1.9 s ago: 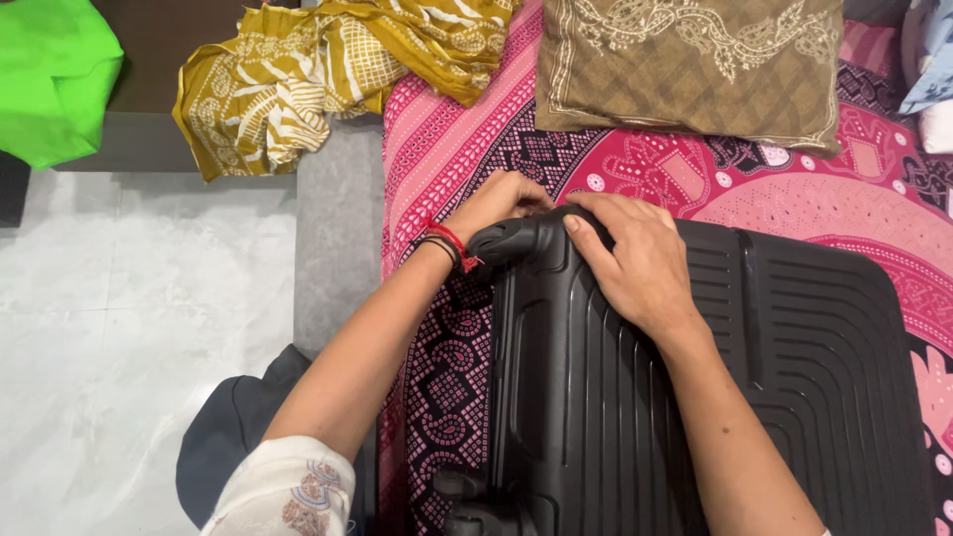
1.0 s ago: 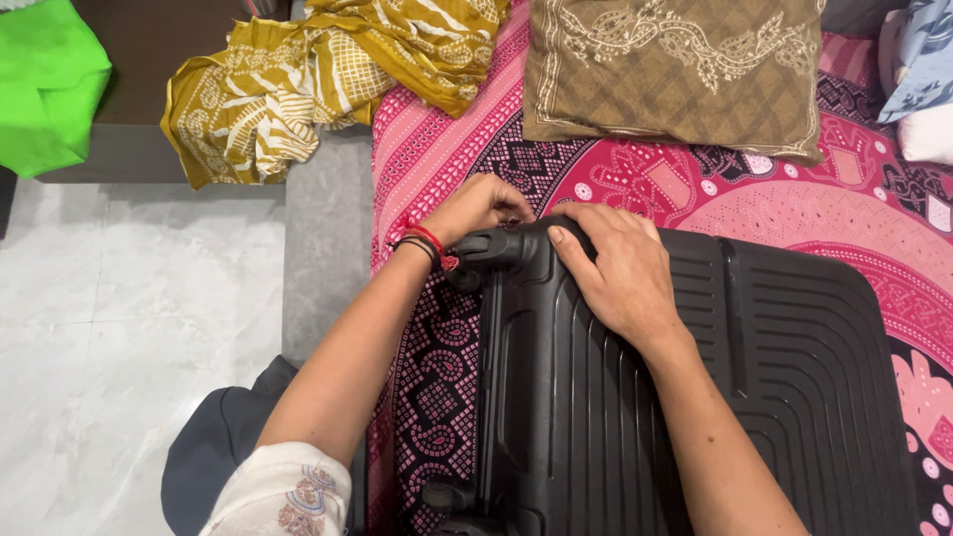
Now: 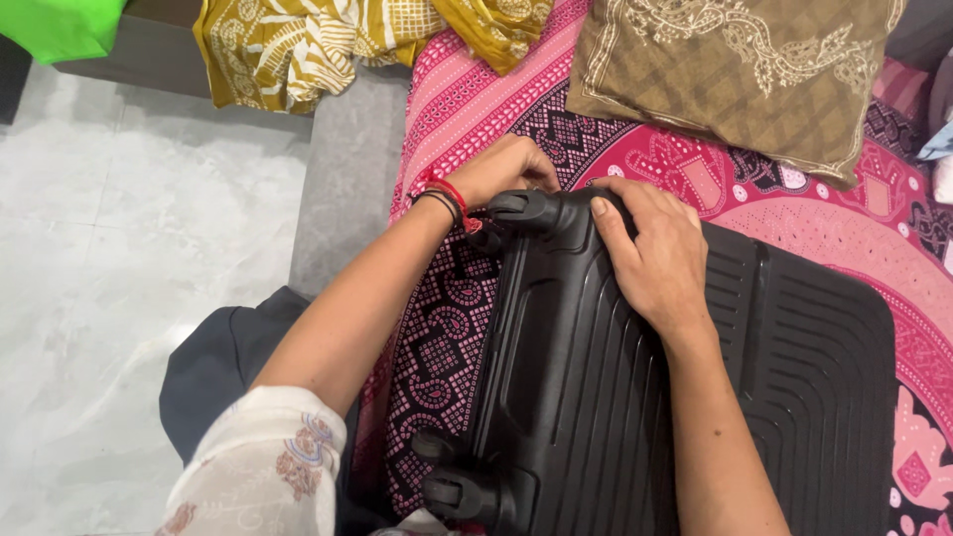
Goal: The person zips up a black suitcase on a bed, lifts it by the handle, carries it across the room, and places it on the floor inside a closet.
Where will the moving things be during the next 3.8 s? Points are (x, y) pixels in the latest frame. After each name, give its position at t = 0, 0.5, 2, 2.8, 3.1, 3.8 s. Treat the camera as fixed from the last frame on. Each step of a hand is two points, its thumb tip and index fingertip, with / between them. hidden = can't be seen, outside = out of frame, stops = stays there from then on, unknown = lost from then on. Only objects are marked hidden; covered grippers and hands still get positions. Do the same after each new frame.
left hand: (538, 197)/(551, 188) (530, 182)/(557, 185) (530, 215)/(551, 197) (535, 198)/(534, 196) (529, 202)/(531, 197) (535, 216)/(549, 203)
right hand: (597, 204)/(601, 183) (599, 203)/(602, 183) (586, 200)/(597, 176) (582, 204)/(582, 181) (578, 205)/(582, 180) (537, 139)/(566, 180)

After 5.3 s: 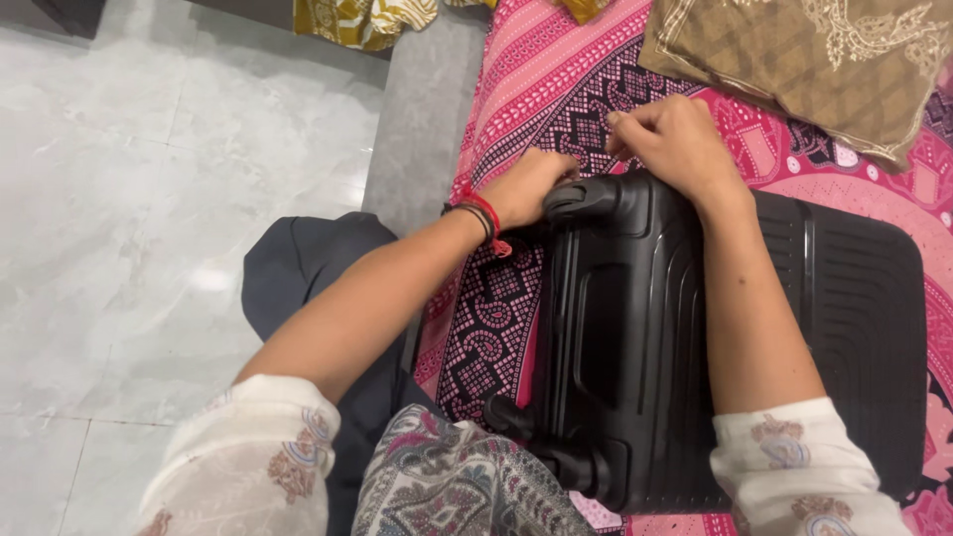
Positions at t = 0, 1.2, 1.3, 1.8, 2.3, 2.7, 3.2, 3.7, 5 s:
black hard-shell suitcase: (722, 345) (726, 353) (725, 354) (728, 351) (736, 338) (735, 316) (742, 307) (733, 303) (736, 303)
left hand: (571, 191)/(570, 186) (587, 205)/(589, 186) (591, 197)/(592, 180) (561, 187)/(577, 179) (569, 168)/(591, 160) (573, 144)/(595, 131) (576, 124)/(586, 124) (572, 124)/(582, 125) (552, 131)/(587, 117)
right hand: (613, 116)/(615, 140) (596, 238)/(607, 186) (593, 248)/(598, 184) (611, 233)/(618, 184) (628, 207)/(644, 155) (615, 170)/(645, 124) (614, 128)/(644, 88) stops

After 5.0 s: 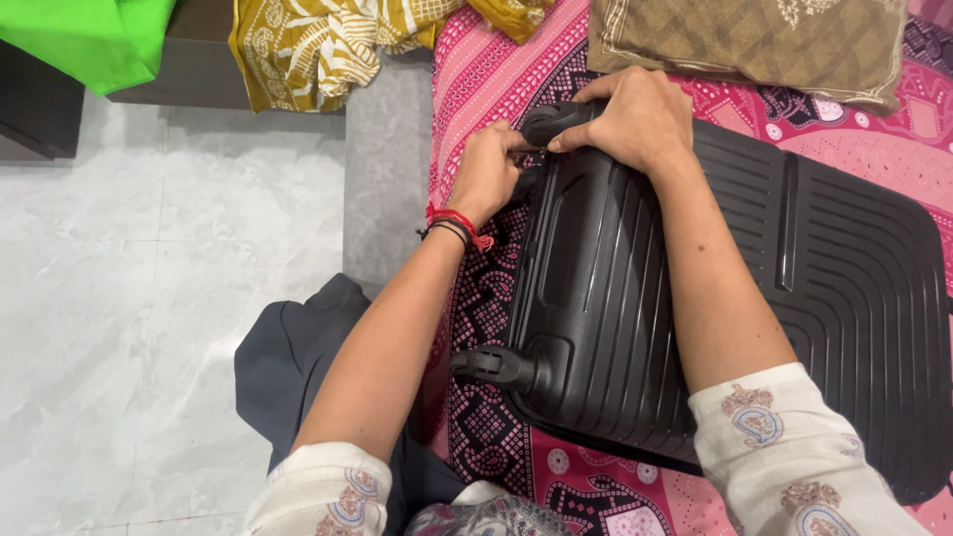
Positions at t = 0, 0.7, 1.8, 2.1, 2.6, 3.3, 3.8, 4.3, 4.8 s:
left hand: (507, 160)/(537, 140) (508, 165)/(537, 150) (515, 179)/(536, 163) (514, 179)/(529, 169) (518, 171)/(525, 175) (521, 175)/(524, 178) (516, 188)/(517, 191) (498, 221)/(509, 213) (511, 199)/(524, 188)
right hand: (560, 155)/(585, 103) (560, 155)/(585, 101) (559, 160)/(588, 92) (550, 143)/(570, 107) (551, 140)/(570, 109) (551, 140)/(569, 106) (551, 142)/(575, 105) (579, 192)/(574, 170) (579, 190)/(573, 170)

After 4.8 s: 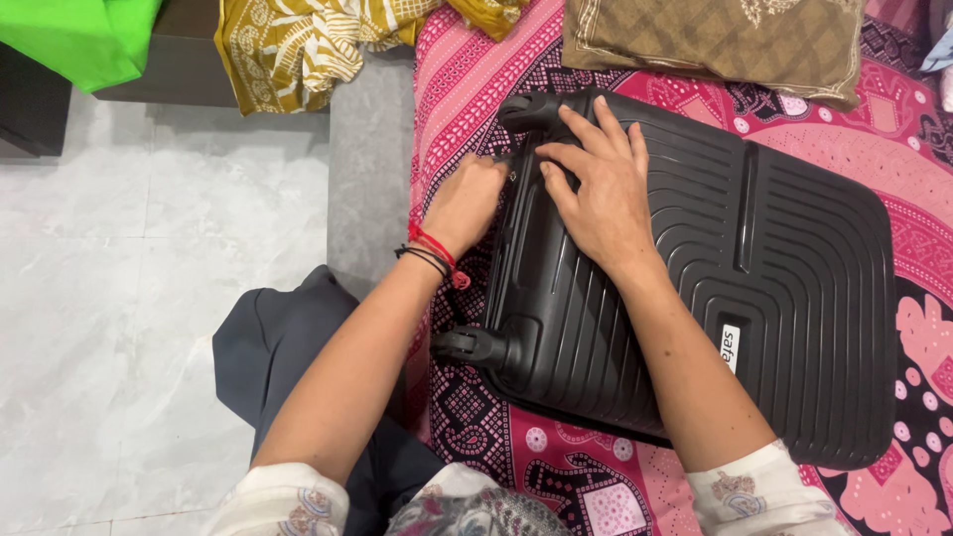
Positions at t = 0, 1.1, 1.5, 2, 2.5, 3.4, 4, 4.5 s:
left hand: (486, 185)/(499, 175) (485, 202)/(491, 204) (494, 183)/(501, 204) (489, 187)/(505, 200) stops
right hand: (546, 171)/(540, 152) (545, 187)/(515, 186) (533, 208)/(498, 222) (522, 223)/(521, 228) (515, 219)/(527, 211) (529, 254)/(515, 237) (519, 249)/(514, 226) (516, 229)/(517, 223)

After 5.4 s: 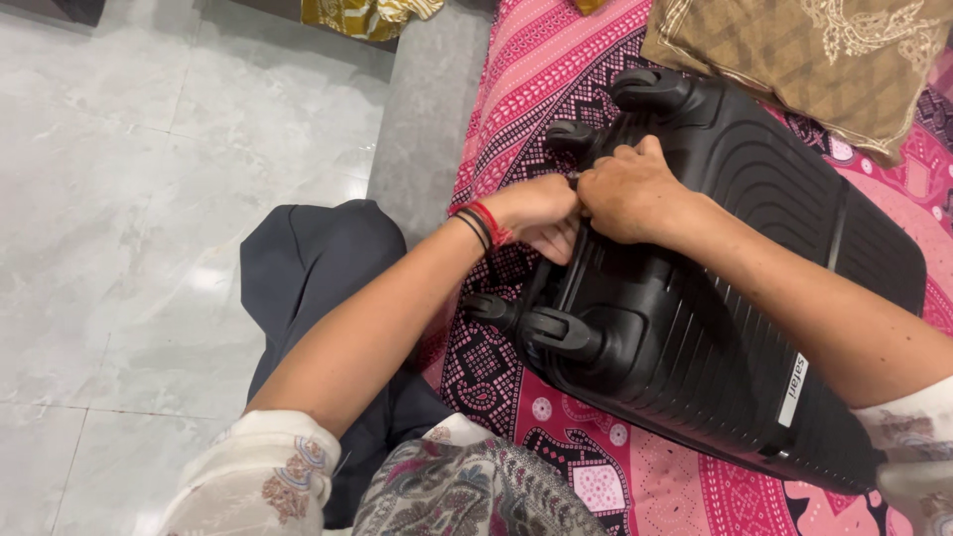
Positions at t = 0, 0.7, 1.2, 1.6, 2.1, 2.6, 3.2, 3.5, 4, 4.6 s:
left hand: (577, 195)/(578, 224) (570, 194)/(586, 197) (555, 188)/(553, 196) (550, 172)/(553, 176) (562, 157)/(571, 147) (535, 168)/(567, 154) (540, 167)/(555, 166) (537, 171)/(556, 172) (534, 182)/(559, 173) (533, 194)/(547, 178)
right hand: (593, 219)/(600, 204) (616, 183)/(611, 171) (595, 131)/(587, 131) (598, 141)/(597, 134) (590, 141)/(593, 137) (589, 129)/(595, 127) (592, 122)/(595, 122) (591, 121)/(594, 122) (598, 137)/(602, 139) (556, 351)/(583, 269)

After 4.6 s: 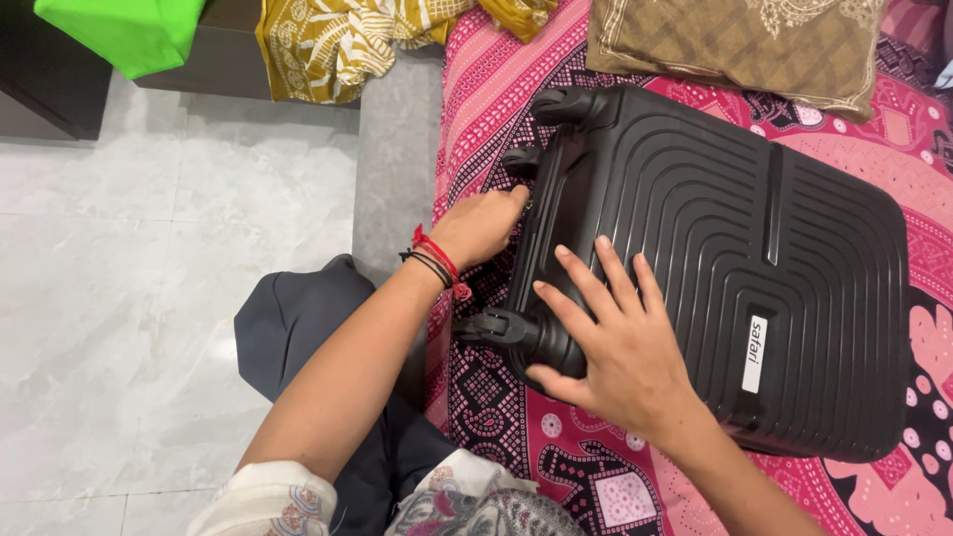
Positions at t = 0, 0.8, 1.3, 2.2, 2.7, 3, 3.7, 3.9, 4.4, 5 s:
black hard-shell suitcase: (712, 271) (701, 254) (697, 251) (688, 253) stops
left hand: (502, 219)/(513, 202) (499, 177)/(508, 173) (502, 166)/(504, 166) (485, 168)/(515, 159) (484, 168)/(507, 164) (483, 170)/(503, 167) (504, 173)/(528, 147) (501, 178)/(517, 172) (491, 175)/(501, 177) (485, 185)/(495, 189)
right hand: (535, 370)/(545, 285) (524, 324)/(529, 245) (502, 305)/(511, 232) (539, 164)/(532, 167) (534, 162)/(530, 165) (534, 161)/(531, 164) (547, 164)/(533, 165) (547, 164)/(533, 166) (551, 166)/(550, 172) (547, 165)/(549, 169)

